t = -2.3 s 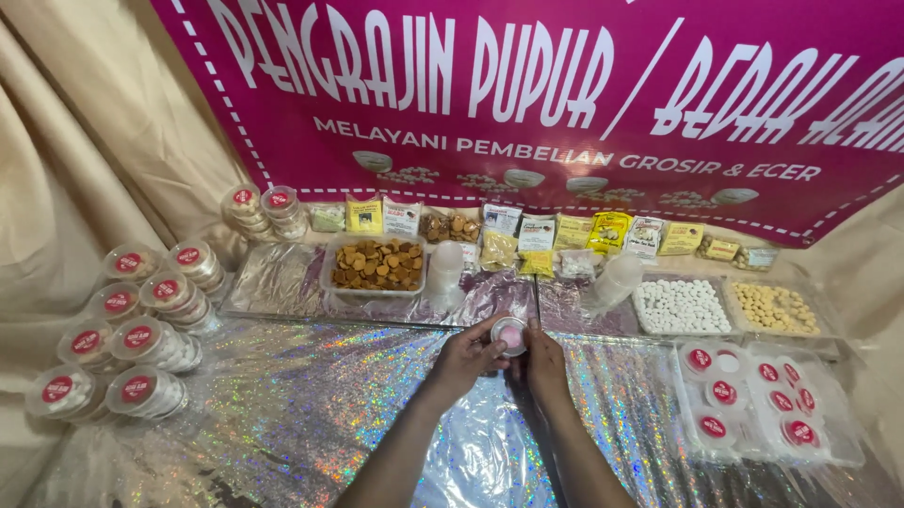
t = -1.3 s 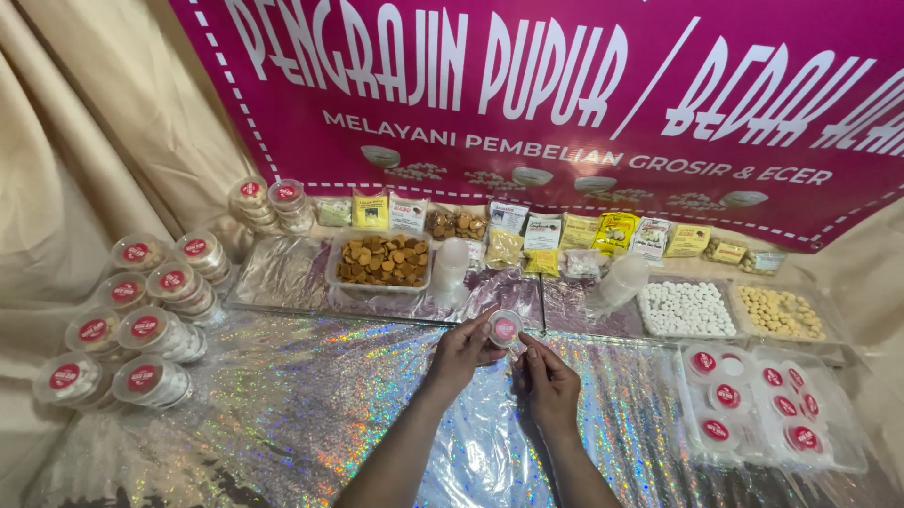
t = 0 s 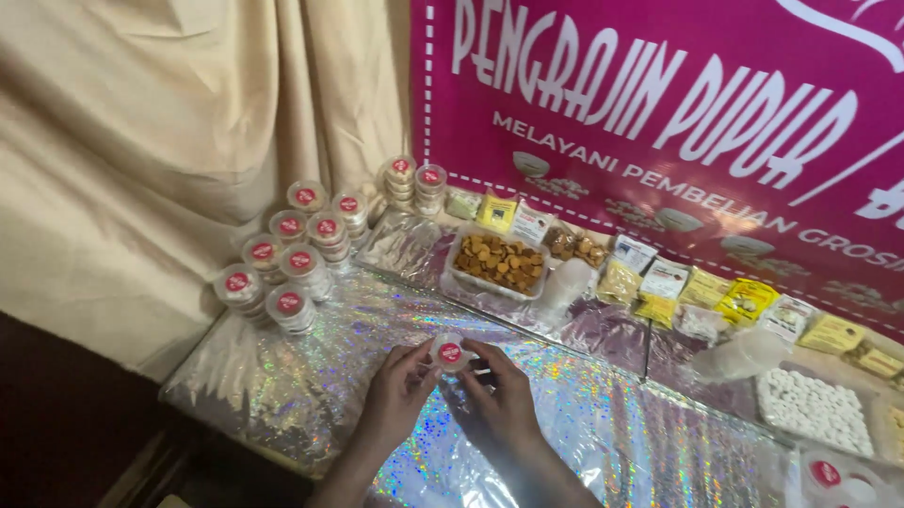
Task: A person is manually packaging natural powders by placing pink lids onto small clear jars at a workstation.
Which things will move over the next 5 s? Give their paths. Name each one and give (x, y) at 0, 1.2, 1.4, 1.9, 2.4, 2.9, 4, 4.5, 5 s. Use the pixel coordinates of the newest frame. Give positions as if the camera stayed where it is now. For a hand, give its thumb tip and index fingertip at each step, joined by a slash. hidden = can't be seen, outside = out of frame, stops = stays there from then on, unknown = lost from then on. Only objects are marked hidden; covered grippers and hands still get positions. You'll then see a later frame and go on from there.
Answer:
small clear jar with pink-label lid: (449, 353) (277, 297) stops
left hand: (438, 371)/(434, 341) (253, 313)/(249, 289) (252, 313)/(248, 286) (221, 323)/(215, 301) (197, 309)/(185, 286) (205, 305)/(221, 281) unknown
right hand: (449, 374)/(456, 346) (285, 314)/(284, 299) (286, 315)/(280, 298) (305, 336)/(310, 306) (294, 356)/(319, 310) (259, 351)/(300, 309) (600, 375)/(599, 354) (650, 378)/(667, 356) (636, 374)/(656, 353)

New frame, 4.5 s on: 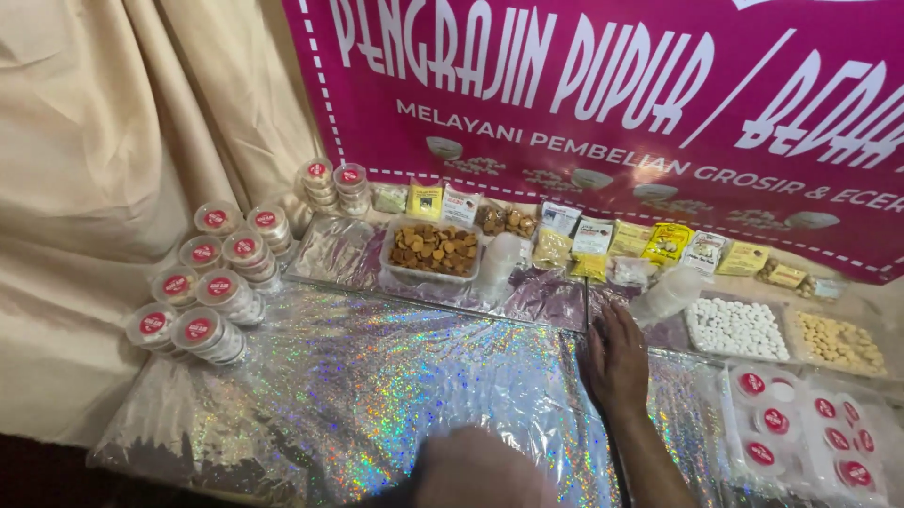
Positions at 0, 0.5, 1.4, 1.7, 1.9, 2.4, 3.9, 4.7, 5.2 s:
small clear lidless jar: hidden hidden hidden hidden hidden hidden (586, 249) (599, 312) (596, 317)
left hand: (522, 402)/(536, 371) (542, 330)/(542, 300) (534, 337)/(537, 309) (534, 336)/(538, 309) (535, 335)/(538, 308) (531, 334)/(532, 309) (537, 333)/(534, 316) (585, 311)/(584, 299) (581, 314)/(580, 307)
right hand: (591, 333)/(603, 309) (578, 333)/(594, 309) (422, 424)/(404, 397) (406, 436)/(391, 410) (403, 436)/(386, 410) (440, 354)/(432, 329) (573, 265)/(594, 235) (590, 331)/(610, 310) (582, 334)/(606, 312)

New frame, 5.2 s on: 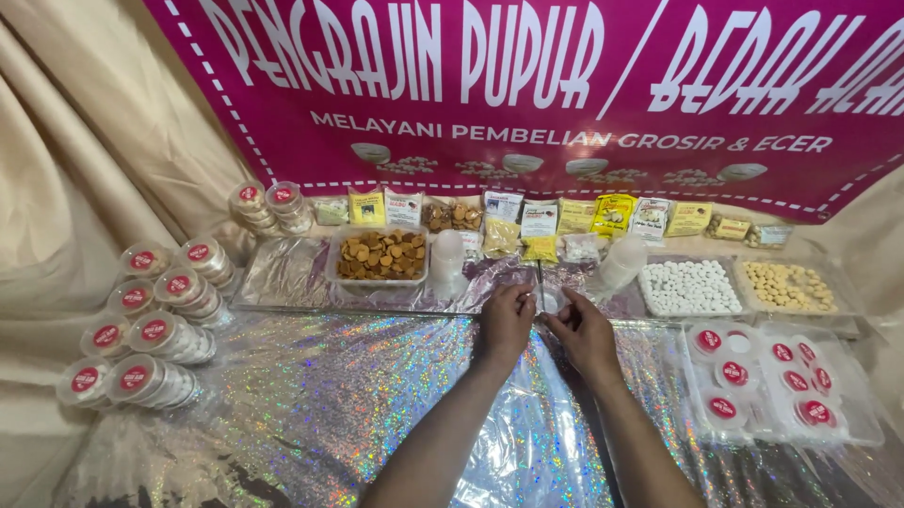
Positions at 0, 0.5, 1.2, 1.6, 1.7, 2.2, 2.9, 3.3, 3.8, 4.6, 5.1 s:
small clear lidless jar: (551, 299) (550, 299) (504, 298) (406, 303) (395, 303) (380, 300) (377, 299) stops
left hand: (535, 299)/(533, 292) (534, 300)/(532, 292) (485, 304)/(486, 290) (394, 323)/(390, 294) (384, 324)/(379, 293) (385, 320)/(368, 287) stops
right hand: (540, 318)/(562, 293) (540, 318)/(561, 292) (497, 320)/(517, 293) (408, 328)/(422, 300) (398, 327)/(412, 299) (384, 318)/(397, 295) (393, 293)/(397, 284) (364, 271)/(372, 270) (367, 269)/(376, 270) (373, 302)/(381, 306) (390, 298)/(396, 298)

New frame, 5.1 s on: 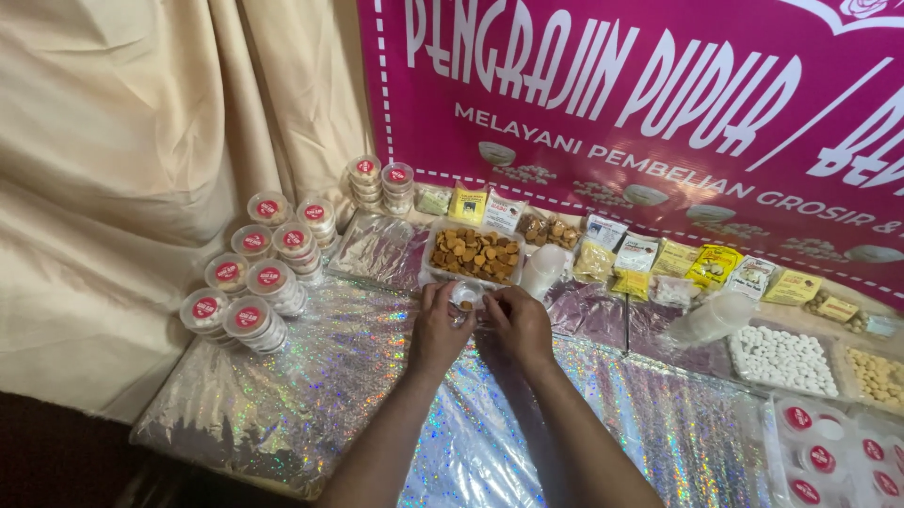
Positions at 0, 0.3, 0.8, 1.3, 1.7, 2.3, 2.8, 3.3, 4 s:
right hand: (485, 298)/(487, 300) (501, 300)/(503, 302) (501, 301)/(504, 304) (498, 269)/(498, 266) (503, 274)/(501, 266) (510, 273)/(505, 268) (478, 288)/(480, 286) (481, 293)/(477, 288) (506, 297)/(505, 300)

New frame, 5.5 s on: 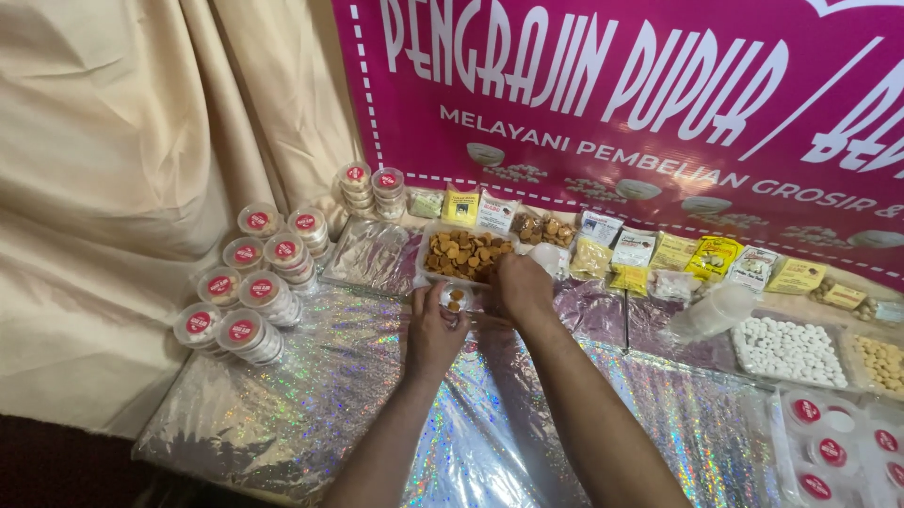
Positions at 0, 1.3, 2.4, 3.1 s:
right hand: (498, 288)/(501, 288) (467, 297)/(470, 293) (491, 304)/(493, 308) (502, 310)/(500, 314)

